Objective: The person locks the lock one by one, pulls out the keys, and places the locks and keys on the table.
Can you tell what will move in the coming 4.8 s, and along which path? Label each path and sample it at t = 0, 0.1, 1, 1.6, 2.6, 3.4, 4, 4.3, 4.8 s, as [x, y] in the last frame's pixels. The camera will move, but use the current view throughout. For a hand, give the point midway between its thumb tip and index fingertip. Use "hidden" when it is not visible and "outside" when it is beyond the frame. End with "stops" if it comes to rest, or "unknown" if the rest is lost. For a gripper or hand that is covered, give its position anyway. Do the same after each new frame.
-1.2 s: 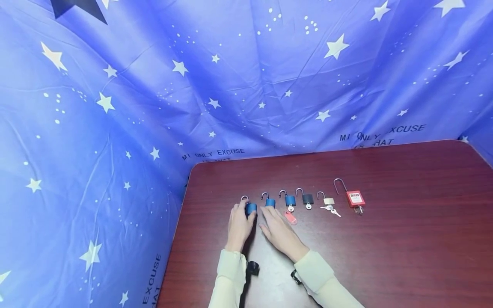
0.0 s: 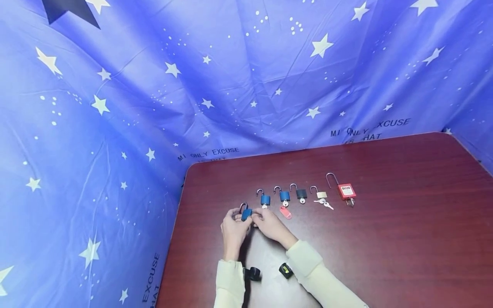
large blue padlock: [246, 214] [246, 214] [256, 212] [256, 212] [261, 213] [263, 213] [266, 217] [266, 216] [264, 214]
silver key with ring: hidden hidden [259, 222] [258, 222] [267, 222] stops
left hand: [251, 214] [251, 213] [252, 205] [255, 198] [259, 198] [264, 199] [269, 204] [270, 203] [265, 208]
right hand: [257, 215] [257, 214] [266, 210] [266, 209] [270, 210] stops

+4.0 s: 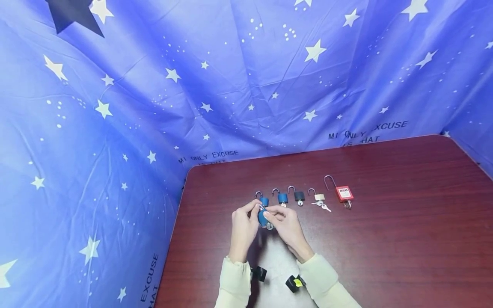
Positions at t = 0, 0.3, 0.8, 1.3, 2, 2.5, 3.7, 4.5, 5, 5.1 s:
large blue padlock: [263, 217] [262, 217] [261, 214] [256, 212] [246, 204] [243, 202] [245, 205] [248, 205] [246, 198] [246, 198]
silver key with ring: [269, 226] [269, 226] [267, 224] [261, 221] [254, 224] [251, 224] [247, 223] [249, 223] hidden hidden
left hand: [266, 205] [266, 204] [262, 209] [255, 208] [247, 203] [244, 199] [247, 201] [254, 195] [265, 202] [265, 202]
right hand: [270, 213] [271, 213] [270, 210] [268, 216] [263, 226] [259, 224] [256, 221] [265, 206] [272, 204] [272, 204]

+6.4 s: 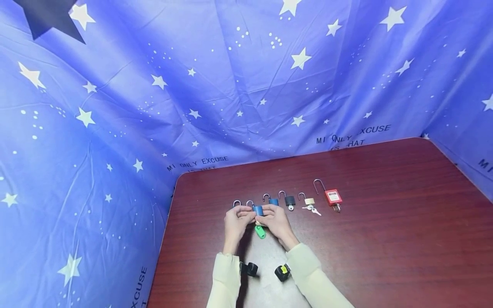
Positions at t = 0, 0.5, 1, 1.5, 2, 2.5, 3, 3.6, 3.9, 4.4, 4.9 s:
small blue padlock: [258, 210] [256, 214] [256, 213] [257, 212] [256, 211] [257, 211] [261, 208] [257, 208] [257, 207] [248, 201] [248, 202]
left hand: [260, 212] [257, 202] [259, 200] [261, 199] [260, 200] [261, 202] [263, 205] [260, 205] [259, 204] [252, 200] [251, 200]
right hand: [264, 214] [262, 216] [263, 215] [264, 215] [263, 214] [262, 214] [268, 211] [265, 214] [266, 214] [265, 220] [263, 226]

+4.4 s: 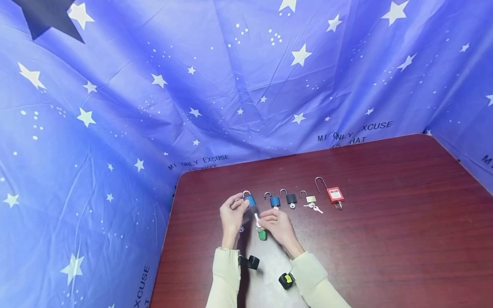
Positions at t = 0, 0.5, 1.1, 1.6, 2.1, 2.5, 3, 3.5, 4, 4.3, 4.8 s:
key with red tag: [276, 208] [276, 208] [276, 208] [276, 208] [276, 208] [276, 208] [276, 208] [276, 208] [274, 215] [271, 217] [275, 224]
left hand: [253, 199] [252, 198] [254, 200] [255, 201] [257, 201] [256, 202] [266, 199] [273, 200] stops
right hand: [266, 219] [264, 225] [264, 221] [262, 221] [260, 222] [266, 216] [280, 204] [283, 203] [281, 210] stops

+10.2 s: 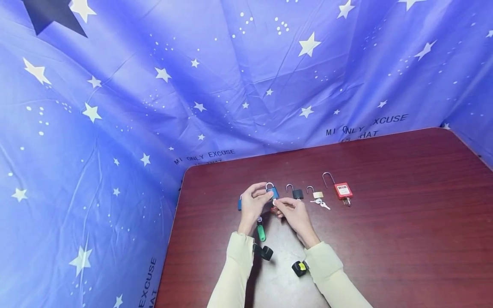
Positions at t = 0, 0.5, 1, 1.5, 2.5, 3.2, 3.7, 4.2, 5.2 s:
key with red tag: [277, 210] [275, 208] [281, 220] [276, 214] [275, 213] [280, 226] [280, 226] [280, 226] hidden
left hand: [276, 189] [271, 184] [273, 190] [278, 195] [279, 195] [276, 192] [293, 195] [301, 198] [301, 198]
right hand: [281, 202] [281, 207] [283, 211] [283, 215] [286, 216] [292, 207] [309, 202] stops

